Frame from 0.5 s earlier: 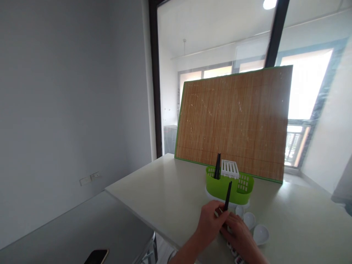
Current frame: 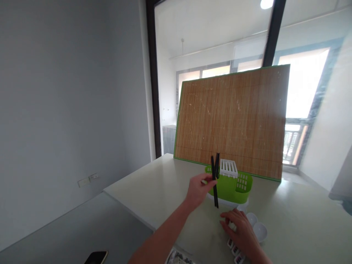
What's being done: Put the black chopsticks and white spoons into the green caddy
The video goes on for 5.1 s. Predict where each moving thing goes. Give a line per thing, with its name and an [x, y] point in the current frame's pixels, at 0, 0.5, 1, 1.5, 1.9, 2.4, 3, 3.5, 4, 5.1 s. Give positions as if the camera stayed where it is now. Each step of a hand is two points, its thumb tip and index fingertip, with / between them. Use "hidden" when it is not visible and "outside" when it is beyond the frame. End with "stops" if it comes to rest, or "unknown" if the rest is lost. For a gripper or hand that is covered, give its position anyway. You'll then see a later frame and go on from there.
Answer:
pair of black chopsticks: [215, 182] [213, 161] [214, 165] hidden hidden hidden hidden hidden hidden hidden
white spoon: [241, 211] [241, 211] [241, 211] [241, 211] [236, 224] [232, 217] [234, 206] [236, 207] [225, 191] [211, 169]
left hand: [217, 181]/[216, 180] [214, 162]/[212, 162] [215, 168]/[213, 165] [213, 166]/[212, 162] [232, 223]/[229, 218] [232, 225]/[229, 226] [233, 219]/[231, 214] [232, 220]/[232, 207] [223, 176]/[223, 174] [214, 172]/[214, 170]
right hand: [223, 222]/[222, 219] [227, 219]/[225, 217] [228, 219]/[226, 218] [231, 217]/[228, 215] [246, 208]/[244, 206] [239, 211]/[240, 214] [232, 216]/[232, 211] [234, 214]/[234, 217] [231, 216]/[230, 212] [241, 210]/[239, 210]

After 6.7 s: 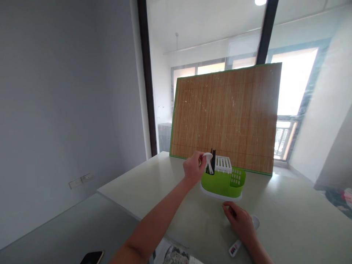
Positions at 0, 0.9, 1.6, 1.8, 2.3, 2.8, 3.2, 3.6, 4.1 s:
white spoon: [239, 243] [239, 243] [238, 234] [229, 210] [227, 209] [225, 210] [208, 150] [210, 161] [270, 164]
left hand: [205, 158]/[203, 158] [204, 163]/[202, 159] [235, 245]/[232, 241] [229, 231]/[225, 233] [223, 216]/[222, 218] [222, 190]/[223, 189] [204, 143]/[203, 141] [210, 154]/[209, 153] [208, 162]/[207, 158]
right hand: [225, 208]/[224, 207] [227, 207]/[225, 206] [238, 201]/[237, 201] [235, 202]/[236, 207] [224, 207]/[223, 215] [222, 208]/[224, 216] [225, 206]/[222, 206] [224, 207]/[222, 208] [223, 207]/[221, 209]

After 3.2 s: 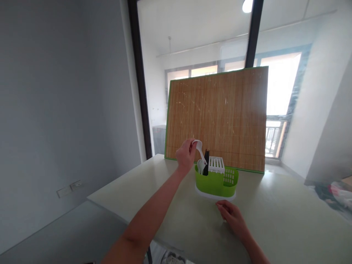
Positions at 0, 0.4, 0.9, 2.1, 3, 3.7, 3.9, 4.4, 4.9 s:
green caddy: [216, 181] [216, 181] [216, 181] [215, 179] [270, 176] [277, 177] stops
white spoon: [201, 152] [203, 162] [262, 162] stops
left hand: [197, 145]/[196, 143] [203, 155]/[203, 154] [202, 163]/[201, 159] [196, 208]/[194, 212] [196, 208]/[194, 212] [196, 207]/[193, 212] [196, 207]/[193, 212] [196, 207]/[192, 212] [211, 201]/[207, 205]
right hand: [219, 206]/[216, 206] [218, 207]/[216, 209] [218, 208]/[216, 210] [206, 180]/[202, 174] [267, 182]/[263, 172] [245, 190]/[243, 187] [226, 208]/[229, 212] stops

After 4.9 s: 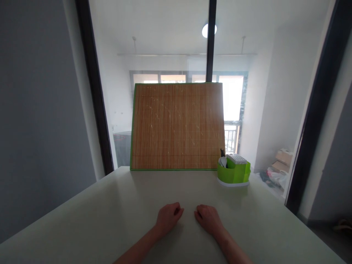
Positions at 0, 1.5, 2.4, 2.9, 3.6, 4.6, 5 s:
green caddy: [234, 172] hidden [197, 191] stops
white spoon: hidden hidden hidden hidden hidden [81, 239] [76, 227]
white spoon: [223, 162] [223, 162] [223, 162] [183, 173] [172, 165] hidden hidden

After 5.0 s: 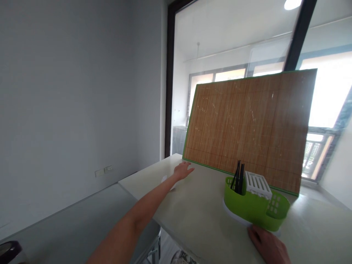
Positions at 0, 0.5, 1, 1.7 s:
left hand: [195, 169]/[191, 165] [248, 173]/[244, 173] [243, 176]/[242, 174] [236, 168]/[237, 172]

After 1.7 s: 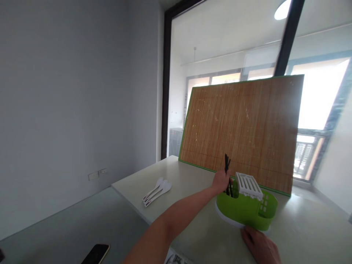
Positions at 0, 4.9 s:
bunch of black chopsticks: [228, 176] [141, 187]
left hand: [229, 169]/[230, 173] [161, 201]/[162, 189]

